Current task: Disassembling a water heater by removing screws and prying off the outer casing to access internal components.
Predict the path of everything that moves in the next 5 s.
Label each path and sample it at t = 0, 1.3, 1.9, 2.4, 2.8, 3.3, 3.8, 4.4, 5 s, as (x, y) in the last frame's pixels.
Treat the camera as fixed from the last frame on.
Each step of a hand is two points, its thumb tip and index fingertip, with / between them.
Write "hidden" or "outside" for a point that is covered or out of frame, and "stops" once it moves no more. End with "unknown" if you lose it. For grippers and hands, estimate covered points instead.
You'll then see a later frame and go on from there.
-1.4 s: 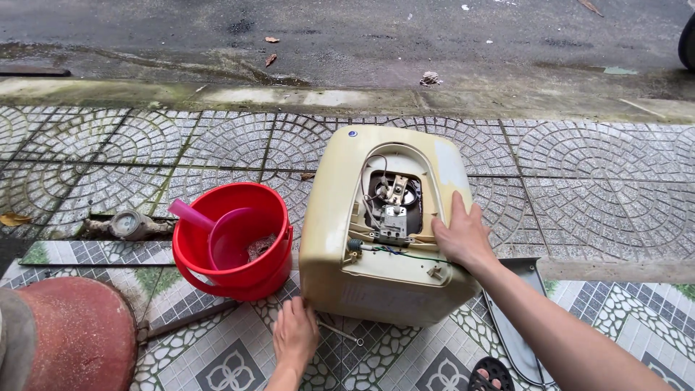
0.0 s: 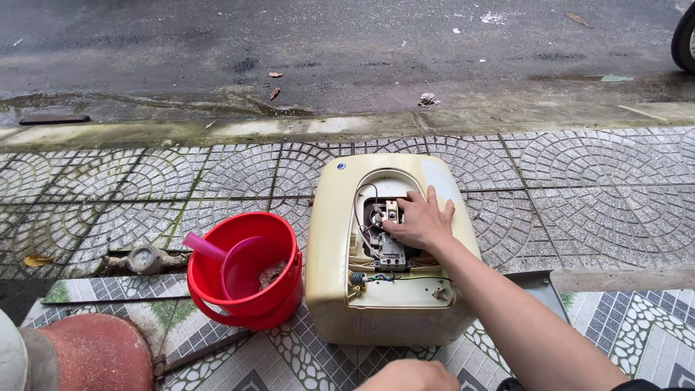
small steel combination wrench: hidden (386, 186) (382, 186) (396, 197) (388, 189) (395, 194) (394, 194) (399, 182) (392, 186)
right hand: (387, 221)/(399, 200) (387, 221)/(392, 208) (387, 225)/(390, 203) (384, 227)/(389, 213) (386, 224)/(389, 204) (385, 225)/(389, 208) (383, 227)/(389, 211) (386, 219)/(391, 205) (384, 219)/(398, 197)

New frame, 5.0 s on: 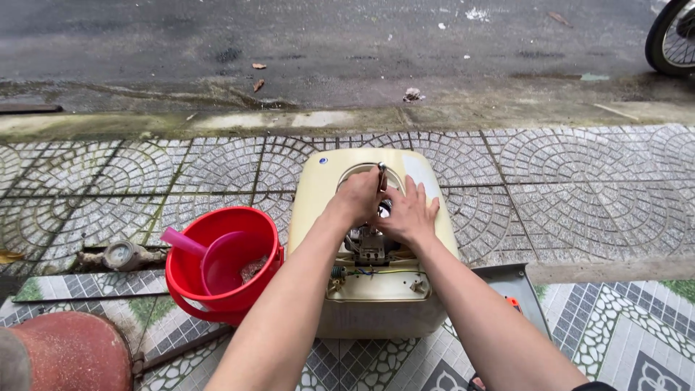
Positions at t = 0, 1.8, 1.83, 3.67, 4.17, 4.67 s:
cream water heater: (372, 241) (378, 265) (379, 268) (374, 255) stops
orange and navy screwdriver: (513, 304) (513, 304) (513, 304) (516, 301) (499, 301) (535, 289)
right hand: (372, 214)/(386, 192) (407, 278)/(453, 237) (407, 279)/(453, 238) (505, 308)/(508, 309) (490, 315)/(502, 309) (523, 300)/(520, 299)

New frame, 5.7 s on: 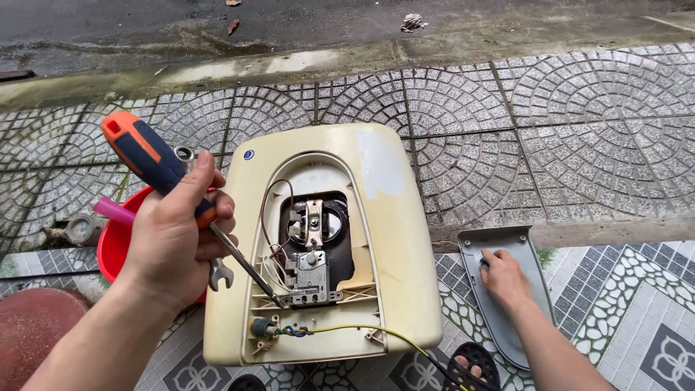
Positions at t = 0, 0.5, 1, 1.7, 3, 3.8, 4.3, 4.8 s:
small steel combination wrench: (206, 225) (196, 292) hidden hidden outside outside outside outside
orange and navy screwdriver: (172, 180) (88, 240) outside outside (207, 380) outside outside outside
small black cable clamp with screws: (484, 263) (510, 226) (253, 379) hidden hidden hidden hidden hidden
left hand: (200, 155)/(215, 178) (213, 192)/(220, 215) outside/(267, 385) outside/(246, 375) (303, 344)/(292, 314) (246, 300)/(249, 329) (227, 310)/(234, 329) (220, 319)/(230, 339)
right hand: (483, 270)/(482, 253) (505, 231)/(504, 214) (289, 350)/(273, 352) (313, 373)/(327, 366) (294, 354)/(296, 335) (324, 335)/(310, 332) (333, 346)/(311, 337) (334, 354)/(325, 353)

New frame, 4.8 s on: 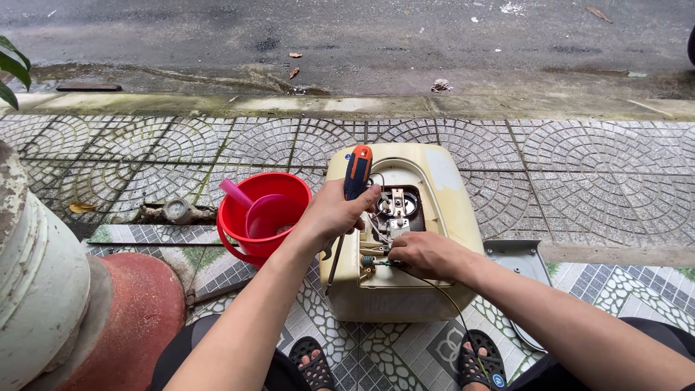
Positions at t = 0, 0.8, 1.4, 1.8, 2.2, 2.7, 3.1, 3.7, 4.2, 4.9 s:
small steel combination wrench: (327, 250) (331, 256) (333, 260) (328, 262) (332, 253) (337, 240) (337, 247) hidden hidden hidden
orange and navy screwdriver: (355, 186) (366, 197) (368, 198) (370, 201) (372, 201) (351, 173) (363, 188) (366, 194) (362, 198) (373, 205)
left hand: (383, 185)/(374, 207) (386, 216)/(381, 214) (381, 220)/(378, 217) (384, 228)/(368, 230) (386, 233)/(376, 228) (374, 167)/(366, 190) (382, 191)/(369, 204) (381, 208)/(364, 210) (376, 212)/(360, 209) (385, 224)/(368, 215)
right hand: (402, 260)/(396, 260) (393, 213)/(394, 207) (389, 216)/(388, 211) (378, 248)/(374, 213) (386, 238)/(382, 224) (376, 267)/(376, 258) (377, 263)/(382, 259) (382, 261)/(384, 251) (384, 263)/(379, 244) (383, 262)/(381, 257)

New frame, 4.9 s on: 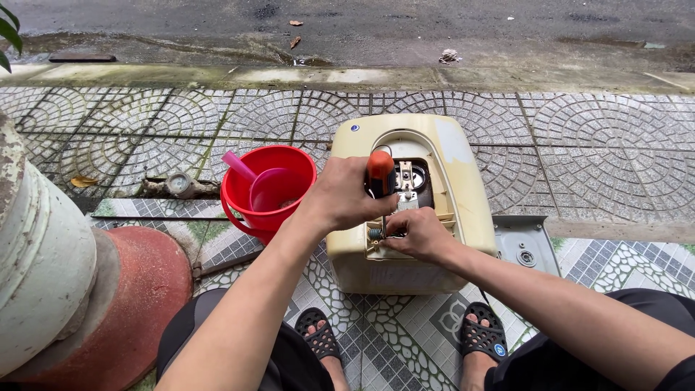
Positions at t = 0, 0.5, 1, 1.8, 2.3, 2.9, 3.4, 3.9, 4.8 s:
orange and navy screwdriver: (381, 184) (379, 185) (379, 188) (383, 187) (407, 195) (438, 194) (424, 191) (420, 197) (439, 205)
left hand: (393, 202)/(375, 193) (396, 203)/(375, 191) (396, 205)/(378, 190) (396, 206)/(381, 193) (415, 217)/(401, 199) (431, 212)/(421, 199) (415, 212)/(415, 193) (409, 218)/(417, 197) (425, 230)/(432, 203)
right hand: (388, 243)/(386, 239) (388, 239)/(386, 238) (386, 237)/(388, 234) (388, 239)/(384, 227) (394, 244)/(396, 235) (394, 234)/(395, 220) (382, 232)/(388, 220) (382, 236)/(391, 226) (389, 233)/(396, 223)

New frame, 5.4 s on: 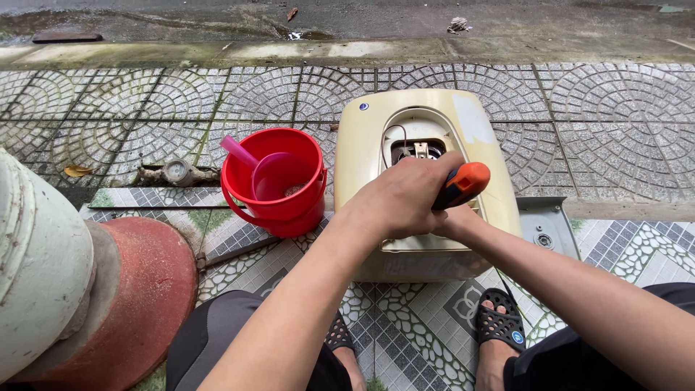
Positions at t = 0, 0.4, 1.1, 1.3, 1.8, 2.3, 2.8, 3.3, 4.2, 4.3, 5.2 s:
orange and navy screwdriver: (454, 191) (457, 188) (446, 183) (450, 183) (446, 184) (437, 175) (424, 193) (421, 194) (427, 184) stops
left hand: (436, 216)/(457, 170) (435, 211)/(492, 159) (475, 192)/(480, 164) (467, 184)/(485, 155) (475, 180)/(481, 151) (466, 175)/(463, 152) (449, 169)/(455, 154) (447, 169)/(450, 151) (443, 166)/(459, 142) (449, 172)/(450, 149) (444, 165)/(452, 145)
right hand: (394, 227)/(401, 219) (405, 229)/(412, 222) (392, 240)/(395, 234) (394, 242)/(396, 233) (396, 241)/(398, 226) (393, 242)/(398, 225) (389, 237)/(396, 234) (392, 239)/(397, 238) (391, 235)/(397, 232) (390, 232)/(395, 230) (391, 239)/(392, 234)

